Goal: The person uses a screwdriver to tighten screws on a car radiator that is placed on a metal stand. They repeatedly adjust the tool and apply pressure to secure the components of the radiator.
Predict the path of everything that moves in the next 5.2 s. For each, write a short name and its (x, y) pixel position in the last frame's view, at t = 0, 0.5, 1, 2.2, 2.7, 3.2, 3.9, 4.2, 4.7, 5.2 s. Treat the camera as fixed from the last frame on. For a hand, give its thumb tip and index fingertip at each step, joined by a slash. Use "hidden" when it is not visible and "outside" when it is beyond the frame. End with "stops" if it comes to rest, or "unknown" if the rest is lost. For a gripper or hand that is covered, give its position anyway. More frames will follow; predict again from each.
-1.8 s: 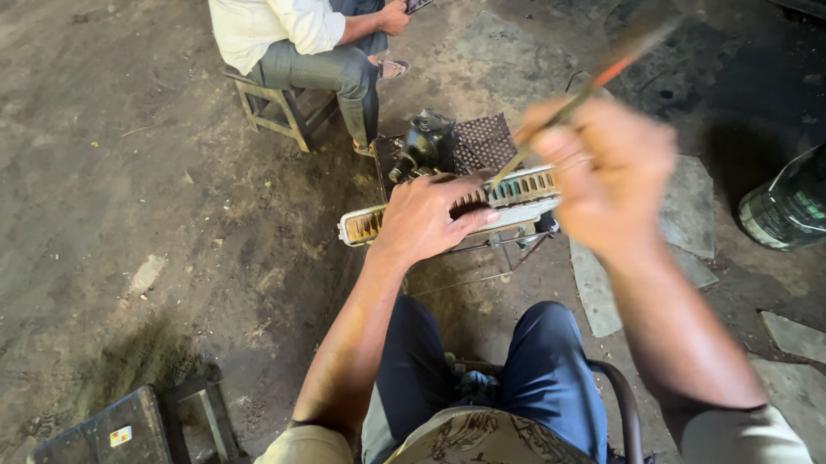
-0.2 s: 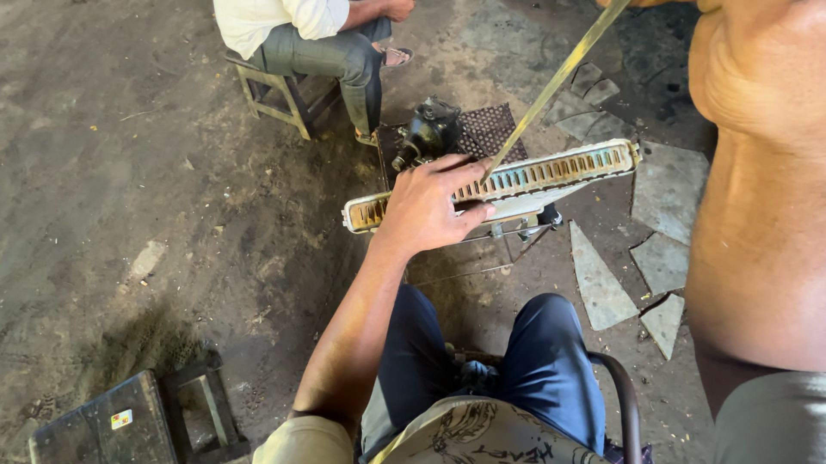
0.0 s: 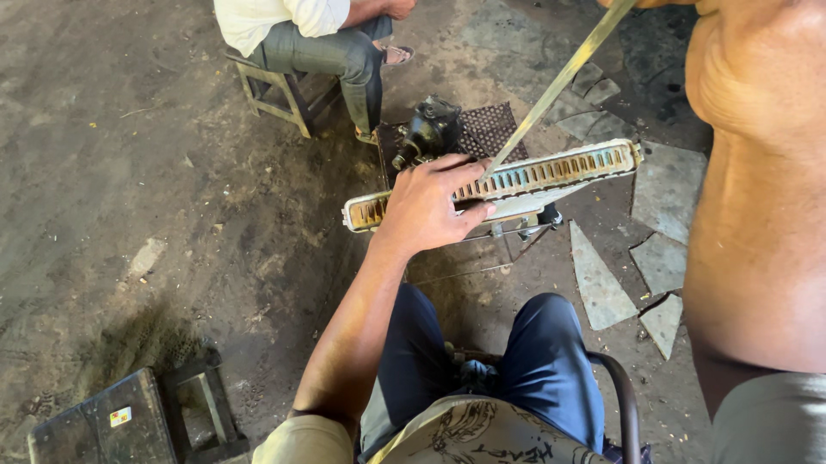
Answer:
long metal rod tool with orange band and dark handle: (577, 59) (572, 56) (579, 54) (493, 124) (500, 118) (487, 163) (483, 176) (477, 148) (487, 148) (474, 122)
left hand: (492, 211)/(488, 164) (495, 206)/(488, 164) (493, 220)/(496, 149) (468, 206)/(481, 127) (503, 168)/(490, 123) (497, 184)/(488, 150) (485, 194)/(477, 163) (491, 155)/(480, 141) (496, 160)/(482, 149) (492, 139)/(473, 115)
right hand: outside outside outside (483, 208)/(491, 172) (489, 219)/(491, 175) (490, 213)/(500, 173) (484, 215)/(493, 172) (483, 221)/(485, 172) (482, 220)/(488, 173) (480, 220)/(483, 163)

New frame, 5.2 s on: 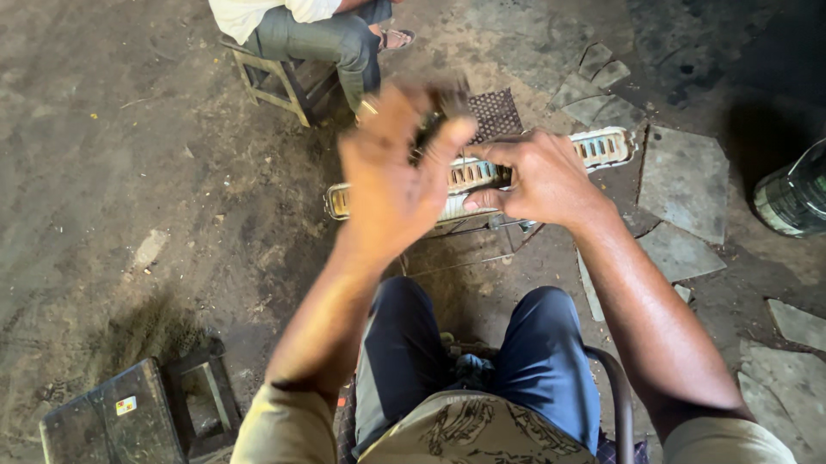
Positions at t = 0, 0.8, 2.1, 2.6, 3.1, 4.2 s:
long metal rod tool with orange band and dark handle: (449, 113) (463, 162) (462, 112) (463, 162) (462, 115) (453, 116)
left hand: (468, 131)/(449, 106) (464, 173)/(458, 154) (478, 136)/(456, 110) (461, 182)/(458, 166) (475, 142)/(454, 112) (474, 179)/(468, 164)

